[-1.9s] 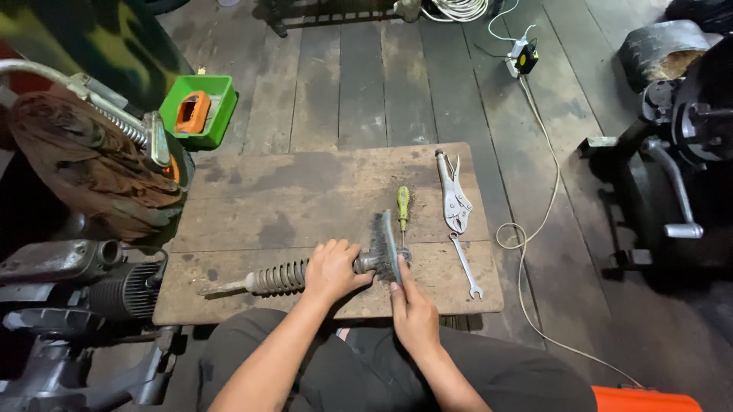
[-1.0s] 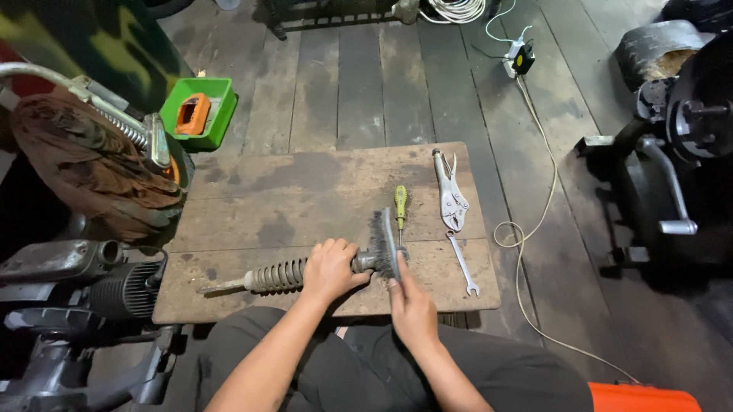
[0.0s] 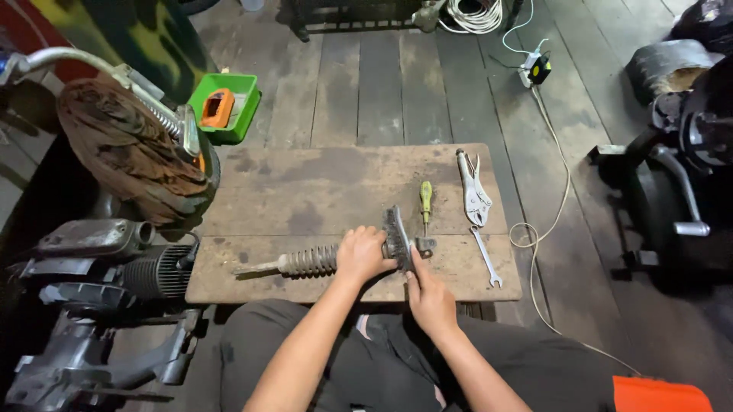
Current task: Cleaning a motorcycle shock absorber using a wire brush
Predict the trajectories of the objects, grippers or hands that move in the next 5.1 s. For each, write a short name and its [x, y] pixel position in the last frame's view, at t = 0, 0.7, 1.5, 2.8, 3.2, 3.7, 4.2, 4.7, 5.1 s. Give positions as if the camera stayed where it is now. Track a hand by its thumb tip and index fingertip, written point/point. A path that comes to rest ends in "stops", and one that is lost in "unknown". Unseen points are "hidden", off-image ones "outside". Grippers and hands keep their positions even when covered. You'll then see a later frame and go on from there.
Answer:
wire brush: [401, 244] [414, 237] [411, 240] [414, 251] [405, 238] [409, 242] stops

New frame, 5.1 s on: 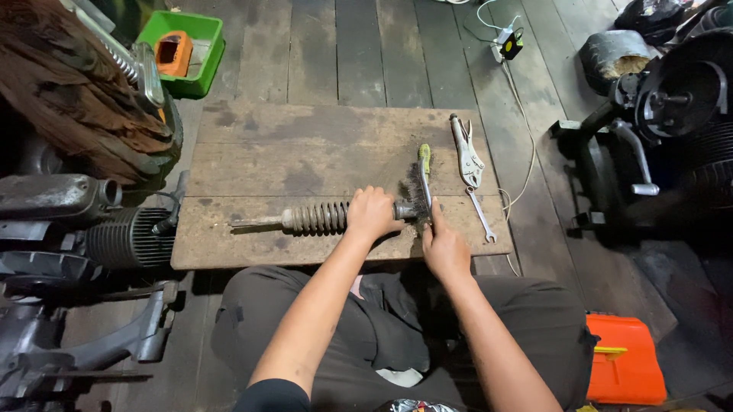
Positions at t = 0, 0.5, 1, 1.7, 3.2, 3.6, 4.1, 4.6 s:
right hand: [427, 229]/[433, 202] [426, 228]/[433, 200] [426, 230]/[432, 201] [425, 229]/[432, 201] [423, 238]/[425, 208] [429, 244]/[430, 213] [431, 251]/[432, 217] [433, 253]/[433, 220]

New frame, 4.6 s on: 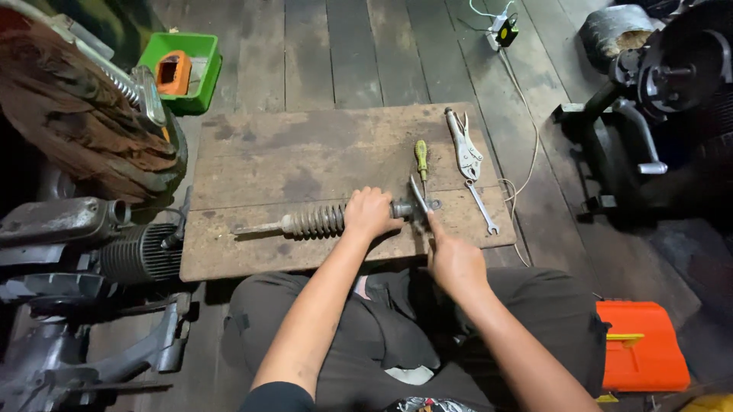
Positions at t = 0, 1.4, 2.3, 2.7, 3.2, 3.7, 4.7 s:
wire brush: [420, 211] [415, 183] [415, 203] [411, 200] [421, 200] [423, 196] [427, 199]
right hand: [432, 249]/[430, 216] [424, 215]/[420, 185] [430, 235]/[425, 205] [431, 233]/[421, 204] [432, 225]/[427, 201] [438, 219]/[428, 192] [442, 225]/[433, 198]

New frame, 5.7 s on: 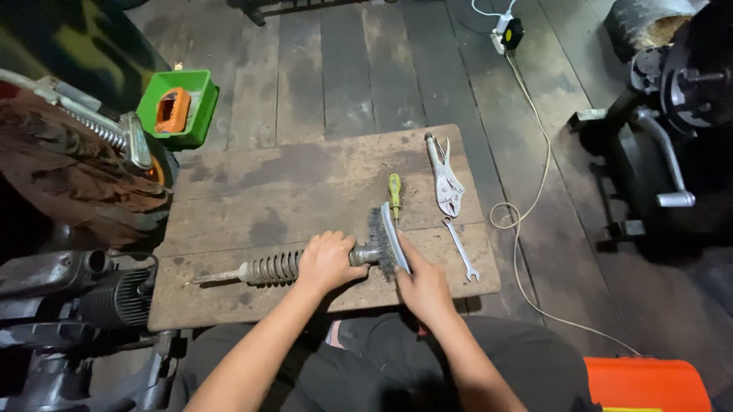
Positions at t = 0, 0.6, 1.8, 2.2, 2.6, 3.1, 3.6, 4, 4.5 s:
wire brush: [391, 243] [380, 245] [388, 249] [388, 252] [388, 252] [386, 252] [376, 248] [380, 236] [382, 238]

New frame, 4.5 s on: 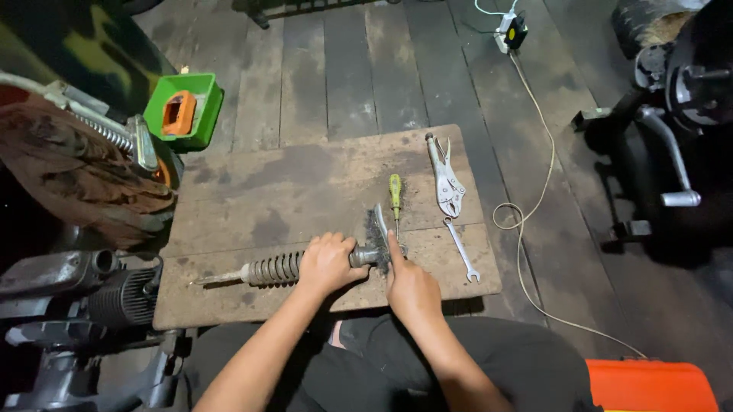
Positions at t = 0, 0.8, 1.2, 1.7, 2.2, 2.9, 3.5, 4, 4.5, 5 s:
wire brush: [381, 240] [390, 265] [393, 228] [432, 239] [393, 220] [385, 252] [382, 257] [375, 261] [375, 264] [374, 257]
right hand: [389, 269]/[390, 233] [409, 300]/[401, 256] [396, 260]/[400, 248] [428, 259]/[434, 243] [399, 250]/[404, 235] [396, 280]/[396, 246] [393, 290]/[392, 247] [387, 293]/[384, 255] [390, 298]/[384, 258] [386, 288]/[384, 247]

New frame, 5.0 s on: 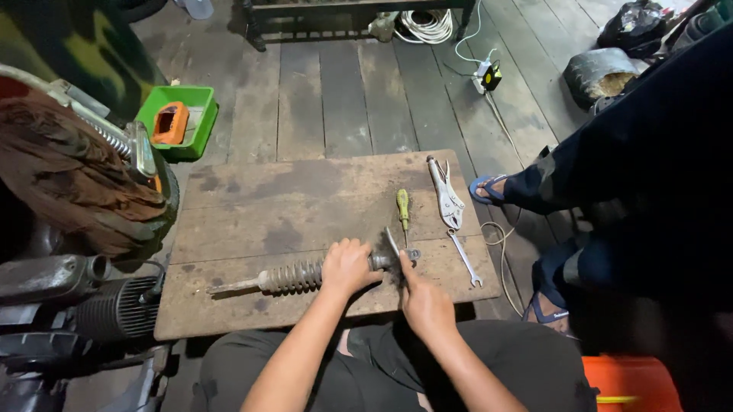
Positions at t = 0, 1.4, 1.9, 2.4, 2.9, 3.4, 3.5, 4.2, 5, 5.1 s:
right hand: [406, 290]/[403, 252] [406, 277]/[403, 244] [408, 285]/[404, 251] [417, 302]/[410, 271] [410, 284]/[405, 250] stops

